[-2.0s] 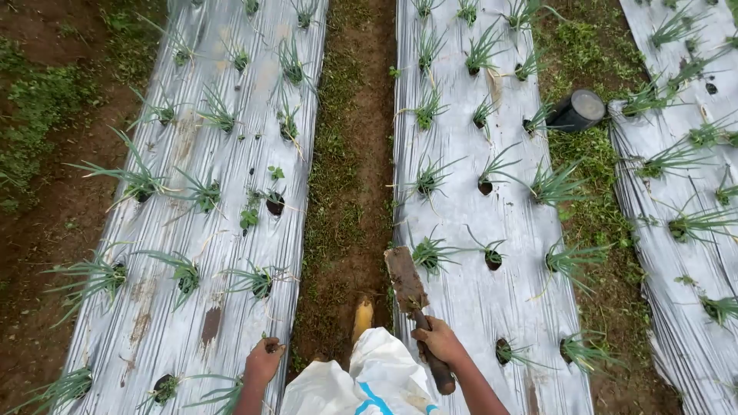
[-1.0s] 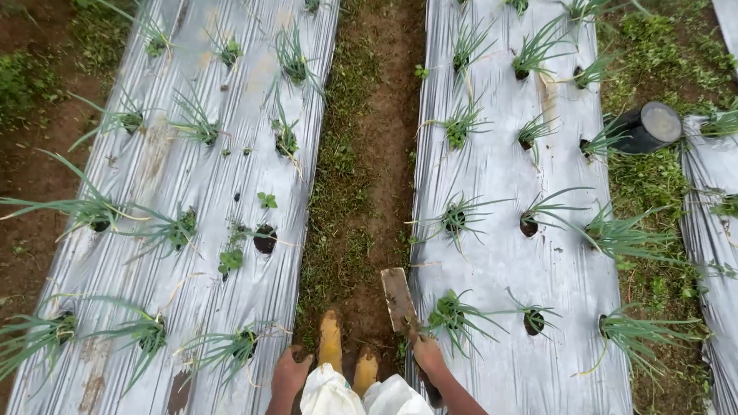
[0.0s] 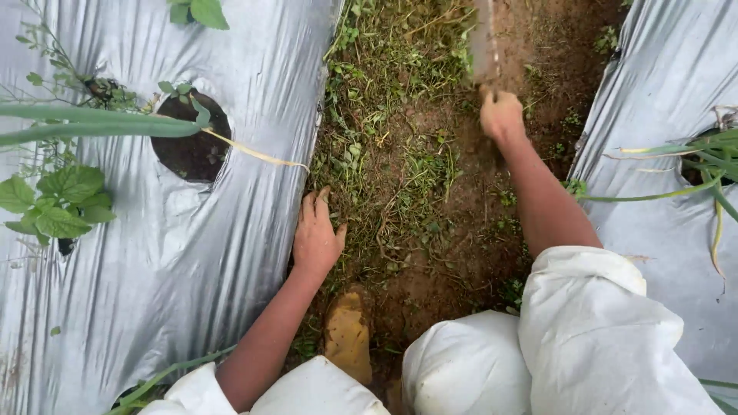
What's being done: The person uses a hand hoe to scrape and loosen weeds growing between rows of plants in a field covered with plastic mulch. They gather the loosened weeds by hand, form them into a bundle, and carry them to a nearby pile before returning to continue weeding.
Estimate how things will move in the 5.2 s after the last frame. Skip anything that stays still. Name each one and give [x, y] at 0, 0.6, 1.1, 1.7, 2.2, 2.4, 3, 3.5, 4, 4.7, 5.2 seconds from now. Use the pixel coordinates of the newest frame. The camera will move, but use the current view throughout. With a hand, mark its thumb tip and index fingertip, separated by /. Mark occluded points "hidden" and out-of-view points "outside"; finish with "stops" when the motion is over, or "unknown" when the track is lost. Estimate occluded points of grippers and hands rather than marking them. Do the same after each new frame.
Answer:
hand hoe with flat rectangular blade: [487, 67] [486, 69] [463, 59] [458, 114] [452, 17] [430, 81] [420, 68] [433, 110] [499, 115] [444, 168] [439, 116]
pile of loose green weeds: [386, 127] [386, 127] [387, 110] [381, 168] [376, 151] [372, 149] [376, 163] [380, 178] [389, 192] stops
left hand: [341, 229]/[327, 189] [345, 238]/[343, 218] [348, 241]/[343, 217] [364, 236]/[322, 200] [333, 242]/[335, 208] [329, 243]/[334, 215] [338, 257]/[333, 233] [359, 239]/[317, 215] [378, 223]/[359, 176] [352, 233]/[352, 225] [364, 253]/[345, 241]
right hand: [478, 97]/[479, 103] [485, 96]/[481, 112] [465, 82]/[470, 90] [468, 142]/[484, 141] [440, 38]/[452, 50] [442, 100]/[452, 103] [431, 93]/[443, 98] [434, 148]/[443, 144] [491, 149]/[499, 158] [450, 184]/[459, 195] [458, 155]/[462, 157]

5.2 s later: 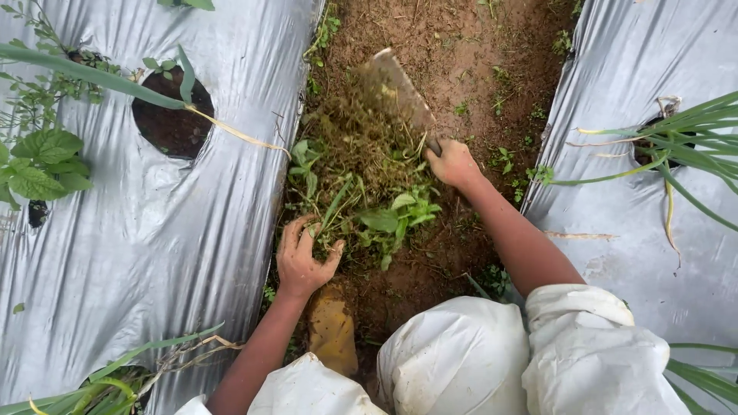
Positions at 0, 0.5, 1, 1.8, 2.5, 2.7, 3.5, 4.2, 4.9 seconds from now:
hand hoe with flat rectangular blade: [413, 113] [426, 131] [428, 218] [435, 149] [380, 216] [416, 147] [450, 140] [538, 68] [471, 63]
pile of loose green weeds: [360, 179] [371, 187] [368, 187] [382, 96] [379, 92] [383, 81] [393, 77] [408, 4] [416, 6]
left hand: [340, 239]/[322, 227] [355, 201]/[329, 162] [363, 223]/[319, 195] [363, 128]/[323, 99] [278, 162]/[245, 143] [275, 163]/[247, 143] [354, 142]/[307, 101] [397, 67]/[323, 46] [380, 113]/[322, 76]
right hand: [432, 150]/[436, 152] [444, 182]/[452, 181] [424, 234]/[432, 238] [434, 168]/[439, 172] [401, 240]/[413, 235] [425, 174]/[439, 174] [445, 168]/[450, 168] [537, 101]/[545, 104] [469, 107]/[474, 103]

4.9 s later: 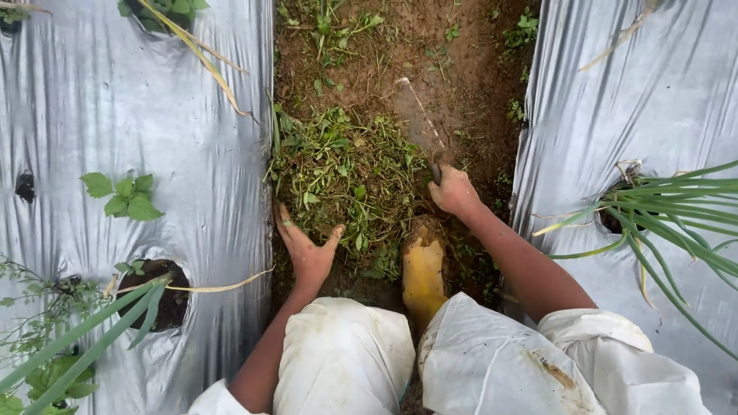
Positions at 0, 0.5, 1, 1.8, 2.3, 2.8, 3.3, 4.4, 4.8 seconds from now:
hand hoe with flat rectangular blade: [428, 138] [399, 175] [449, 129] [387, 201] [393, 201] [410, 108] [374, 131] [364, 35] outside
pile of loose green weeds: [344, 179] [324, 149] [380, 53] [357, 84] [357, 84] [382, 54] [371, 31] outside outside
left hand: [343, 227]/[283, 205] [335, 149]/[291, 173] [301, 144]/[269, 117] [238, 187]/[229, 171] [245, 194]/[236, 176] [257, 189]/[244, 174] [259, 180]/[242, 169] [258, 172]/[250, 154] [248, 144]/[243, 113]
right hand: [433, 182]/[438, 174] [405, 197]/[408, 187] [446, 164]/[456, 165] [417, 205]/[428, 199] [422, 206]/[428, 193] [435, 131]/[448, 131] [401, 138]/[412, 128] [394, 32]/[406, 33] outside

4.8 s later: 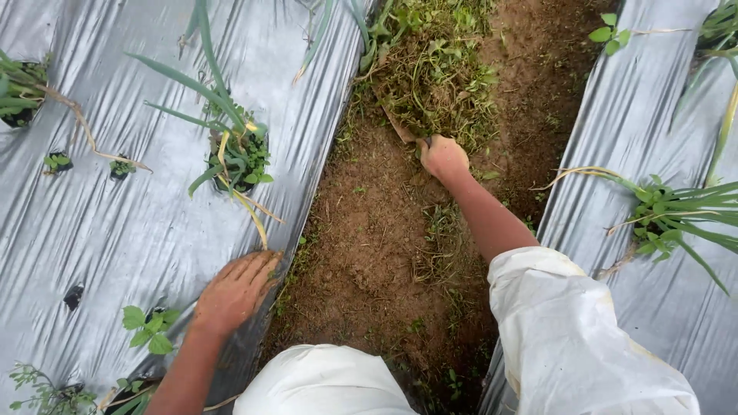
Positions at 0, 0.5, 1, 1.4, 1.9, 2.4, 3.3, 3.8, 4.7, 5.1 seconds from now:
hand hoe with flat rectangular blade: [405, 130] [396, 167] [407, 154] [417, 231] [412, 223] [458, 146] [508, 148] [486, 142] [519, 78] [510, 49]
pile of loose green weeds: [432, 75] [440, 94] [437, 89] [435, 82] [435, 82] [424, 66] [428, 95] [427, 91] stops
left hand: [272, 282]/[276, 259] [319, 264]/[313, 242] [316, 214]/[316, 190] [317, 215]/[318, 185] [321, 217]/[320, 186] [320, 214]/[315, 182] [327, 203]/[326, 170] [378, 120]/[378, 102] [364, 90]/[366, 72] [365, 89]/[365, 69]
right hand: [420, 144]/[431, 153] [419, 191]/[424, 196] [428, 169]/[441, 171] [439, 245]/[450, 240] [431, 239]/[445, 237] [467, 170]/[485, 169] [490, 186]/[501, 179] [477, 167]/[483, 161] [515, 110]/[519, 108] [511, 78]/[517, 78]

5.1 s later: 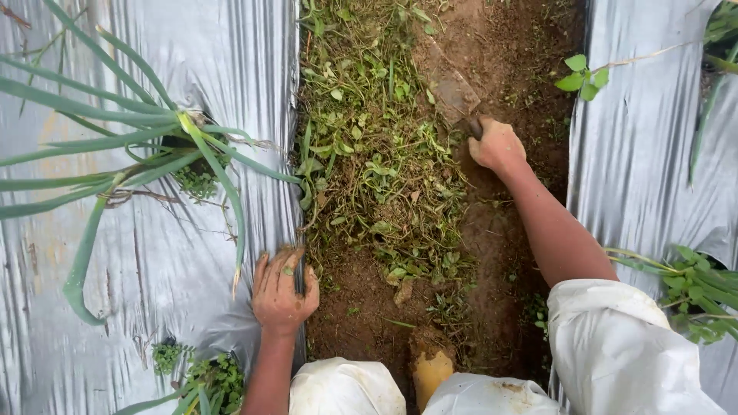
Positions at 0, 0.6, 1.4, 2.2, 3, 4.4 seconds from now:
hand hoe with flat rectangular blade: [461, 104] [422, 73] [405, 65] [418, 67] [448, 189] [448, 172]
pile of loose green weeds: [383, 179] [383, 179] [380, 162] [381, 164] [378, 185] [373, 180]
left hand: [310, 267]/[302, 251] [316, 263]/[312, 246] [318, 261]/[306, 238] [321, 262]/[306, 237] [383, 207]/[316, 158] [376, 202]/[349, 185]
right hand: [472, 139]/[480, 132] [442, 96]/[442, 98] [445, 87]/[450, 82] [440, 95]/[439, 98] [450, 212]/[454, 196] [462, 229]/[466, 204]

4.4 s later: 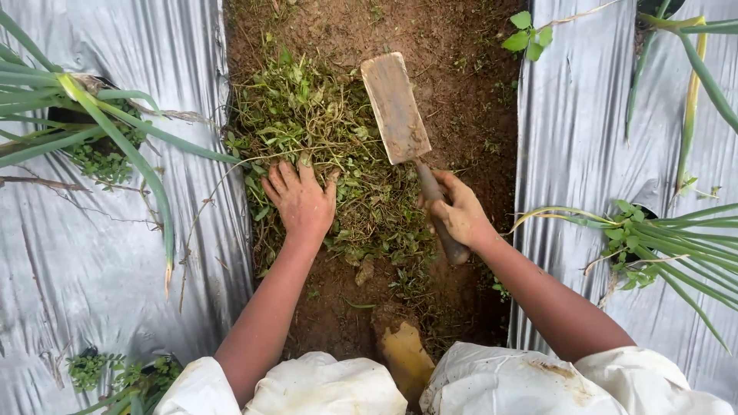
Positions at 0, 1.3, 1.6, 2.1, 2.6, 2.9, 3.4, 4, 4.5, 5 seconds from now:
hand hoe with flat rectangular blade: [406, 141] outside [306, 15] [325, 16] [363, 44] [392, 78] [395, 90] [413, 134] [446, 119] [437, 144]
pile of loose green weeds: [329, 156] [325, 147] [328, 149] [327, 157] [326, 152] [323, 149] [327, 143] [335, 162] [356, 152] [351, 156]
left hand: [333, 178]/[302, 162] [318, 193]/[295, 150] [318, 190]/[297, 152] [316, 197]/[297, 159] [327, 186]/[286, 152] [308, 191]/[255, 157] [313, 180]/[252, 153] [354, 184]/[326, 144] [332, 135]/[300, 126] [326, 192]/[286, 161]
right hand: [423, 200]/[426, 174] outside [337, 52]/[344, 41] [346, 62]/[348, 50] [386, 92]/[390, 74] [425, 136]/[427, 117] [435, 134]/[436, 113] [431, 165]/[430, 143] [450, 174]/[460, 156] [449, 205]/[455, 186]

